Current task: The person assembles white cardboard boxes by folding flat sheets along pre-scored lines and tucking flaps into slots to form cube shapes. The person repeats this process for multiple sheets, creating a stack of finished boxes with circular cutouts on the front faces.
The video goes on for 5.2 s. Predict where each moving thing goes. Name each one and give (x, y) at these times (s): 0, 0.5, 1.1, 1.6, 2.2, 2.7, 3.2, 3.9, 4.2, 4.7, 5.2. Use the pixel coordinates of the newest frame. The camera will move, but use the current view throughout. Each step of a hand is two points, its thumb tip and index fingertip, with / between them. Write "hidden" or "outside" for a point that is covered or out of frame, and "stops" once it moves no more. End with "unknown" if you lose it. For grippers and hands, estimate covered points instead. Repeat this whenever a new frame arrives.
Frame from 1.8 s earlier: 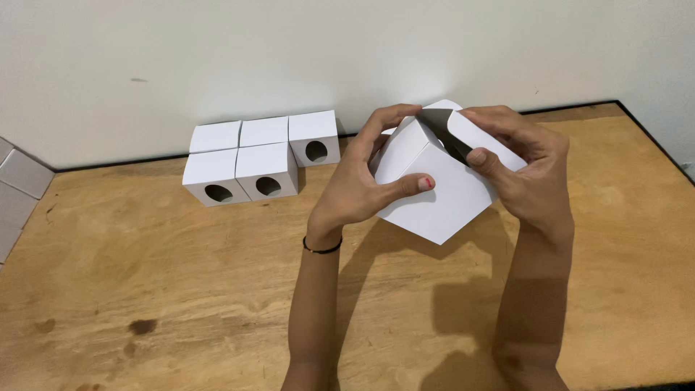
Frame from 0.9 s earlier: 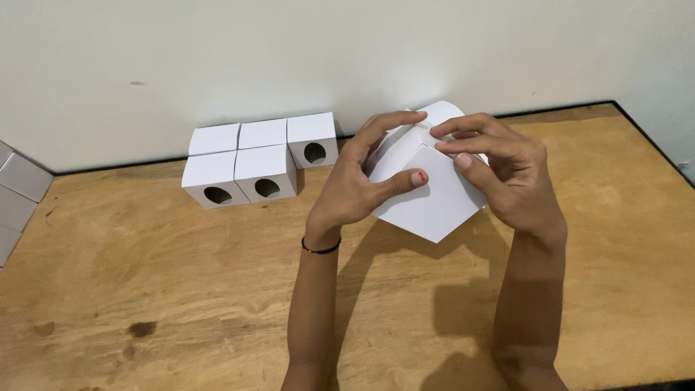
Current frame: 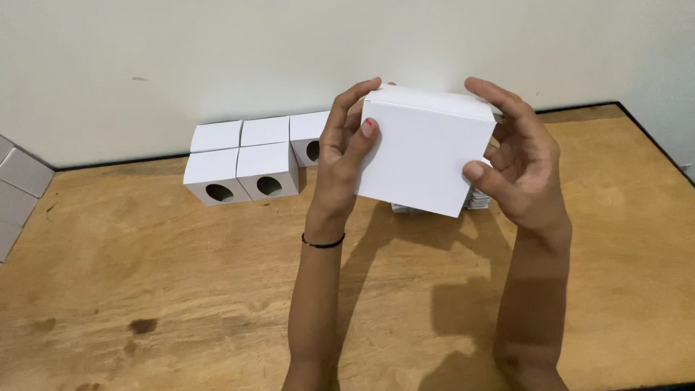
white cardboard box with round cutout: (426, 150) (434, 121) (450, 114) (384, 125) (325, 163) (326, 169) (322, 163) stops
left hand: (374, 120)/(376, 83) (453, 169)/(396, 78) (385, 121)/(376, 85) (331, 134)/(335, 105) (293, 184)/(286, 151) (294, 188)/(297, 174) (296, 178)/(297, 163) (294, 174)/(296, 163) (293, 172)/(295, 161) (269, 164)/(259, 148) (192, 189)/(188, 178)
right hand: (469, 162)/(475, 86) (493, 116)/(499, 76) (502, 109)/(542, 52) (413, 130)/(427, 93) (343, 179)/(347, 156) (342, 185)/(344, 163) (344, 183)/(342, 171) (347, 184)/(347, 171) (347, 184)/(345, 172) (346, 188)/(348, 170) (335, 187)/(347, 158)

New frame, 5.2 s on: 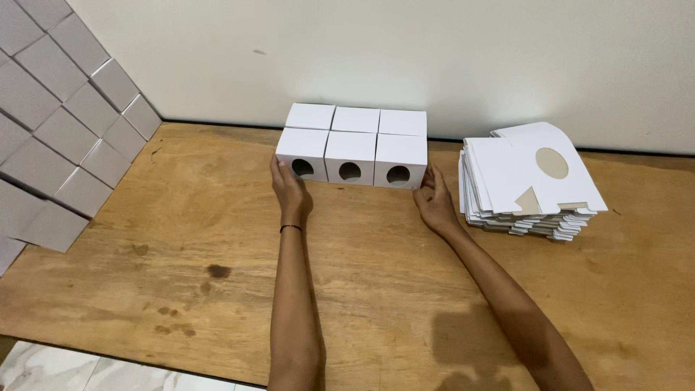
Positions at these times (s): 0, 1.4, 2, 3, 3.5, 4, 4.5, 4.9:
white cardboard box with round cutout: (401, 162) (399, 164) (400, 164) (422, 162) stops
white die-cut cardboard box blank: (535, 172) (535, 172) (535, 172) (450, 163) (449, 160) (469, 133) (481, 117) (496, 142)
left hand: (281, 161)/(277, 150) (284, 161)/(285, 152) (289, 161)/(277, 153) (455, 166)/(449, 151) (450, 177)/(426, 148) (447, 143)/(401, 116) (427, 146)/(437, 151) (464, 216)/(500, 134)
right hand: (413, 187)/(429, 161) (410, 194)/(420, 162) (408, 194)/(422, 163) (482, 160)/(497, 141) (473, 161)/(493, 147) (519, 122)/(515, 120) (498, 151)/(542, 97) (431, 219)/(502, 108)

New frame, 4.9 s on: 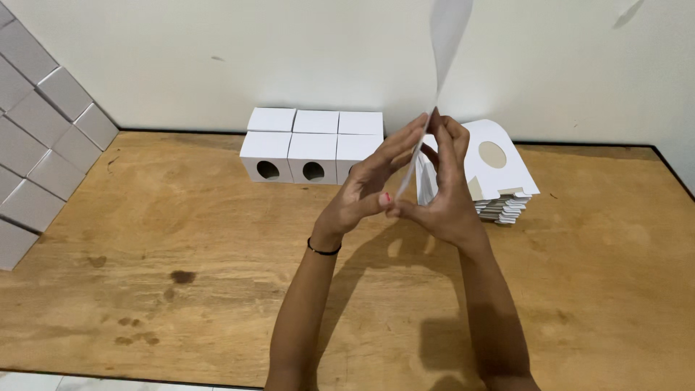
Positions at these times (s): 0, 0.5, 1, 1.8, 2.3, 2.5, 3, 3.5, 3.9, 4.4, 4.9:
white die-cut cardboard box blank: (425, 136) (417, 158) (432, 162) (451, 157) (433, 158) (436, 165) (417, 136) (443, 119) (432, 122) (411, 135) (407, 147)
left hand: (398, 202)/(426, 128) (418, 236)/(417, 122) (425, 256)/(410, 110) (376, 145)/(390, 171) (348, 138)/(368, 159) (349, 136)/(370, 156) (329, 132)/(355, 151) (356, 130)/(375, 156) (392, 129)/(342, 105) (416, 142)/(361, 94) (384, 134)/(386, 131)
right hand: (377, 210)/(433, 107) (389, 250)/(415, 138) (409, 277)/(415, 150) (476, 149)/(487, 167) (510, 134)/(492, 156) (514, 130)/(495, 146) (496, 137)/(475, 155) (518, 122)/(498, 106) (500, 140)/(483, 112) (462, 160)/(445, 127) (445, 220)/(442, 143)

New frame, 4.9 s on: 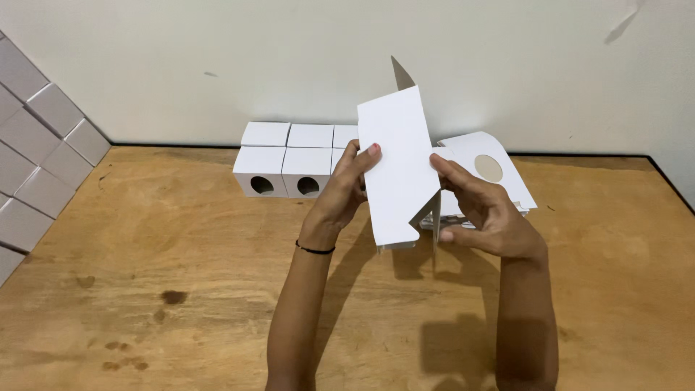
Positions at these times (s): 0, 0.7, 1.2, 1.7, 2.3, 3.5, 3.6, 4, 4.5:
white die-cut cardboard box blank: (400, 163) (443, 131) (471, 129) (423, 126) (431, 124) (428, 113) (421, 117) (422, 117) (426, 130)
left hand: (376, 151)/(379, 146) (404, 228)/(364, 106) (431, 184)/(385, 133) (395, 162)/(351, 126) (405, 168)/(362, 129) (388, 150)/(389, 202) (382, 147)/(385, 201) (390, 149)/(391, 201) (415, 179)/(410, 209)
right hand: (440, 239)/(435, 161) (464, 156)/(497, 132) (489, 139)/(504, 132) (445, 144)/(458, 137) (429, 158)/(424, 162) (447, 150)/(448, 189) (450, 163)/(433, 189) (448, 156)/(454, 183) (433, 170)/(428, 173)

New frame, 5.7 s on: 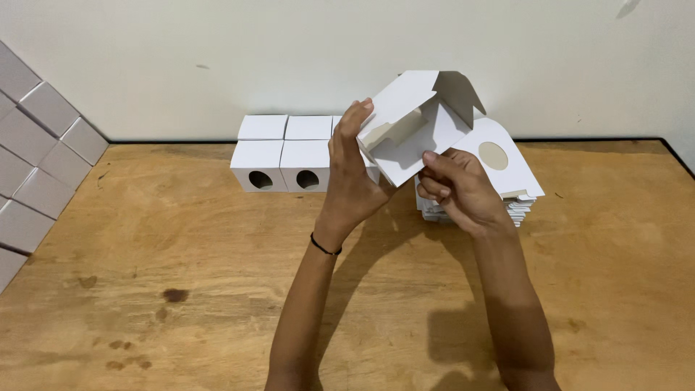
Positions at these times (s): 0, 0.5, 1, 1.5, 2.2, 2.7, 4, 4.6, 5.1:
white die-cut cardboard box blank: (418, 126) (421, 131) (423, 157) (426, 154) (438, 166) (437, 170) (422, 152) (421, 152) (429, 158)
left hand: (412, 171)/(372, 107) (422, 191)/(379, 109) (427, 205)/(402, 121) (430, 203)/(405, 126) (438, 222)/(427, 139) (436, 229)/(430, 144) (428, 205)/(402, 125) (426, 206)/(400, 128) (420, 217)/(372, 126)
right hand: (427, 156)/(446, 175) (455, 140)/(498, 108) (454, 143)/(458, 133) (471, 145)/(459, 133) (480, 137)/(470, 159) (476, 136)/(472, 127) (472, 139)/(475, 180) (479, 157)/(461, 138) (489, 168)/(478, 113)

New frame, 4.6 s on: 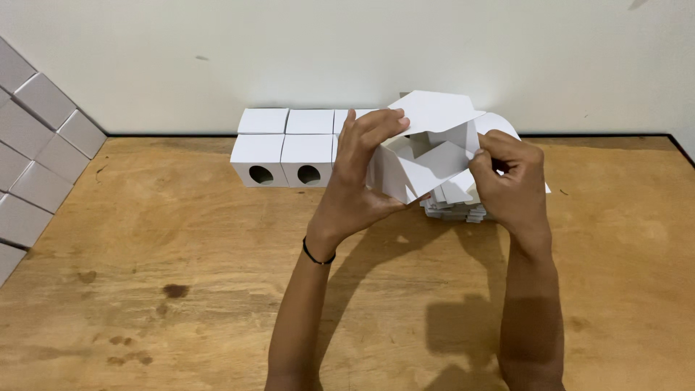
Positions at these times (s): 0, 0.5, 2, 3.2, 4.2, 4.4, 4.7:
white die-cut cardboard box blank: (426, 147) (434, 153) (444, 167) (455, 169) (450, 178) stops
left hand: (430, 202)/(405, 122) (425, 214)/(376, 120) (408, 152)/(418, 146) (414, 154)/(419, 120) (403, 150)/(418, 130) (401, 148)/(413, 120) (397, 148)/(410, 123)
right hand: (484, 152)/(466, 132) (496, 164)/(484, 107) (463, 150)/(468, 157) (505, 152)/(506, 164) (482, 168)/(487, 178) (477, 167)/(482, 177) (473, 169)/(477, 178)

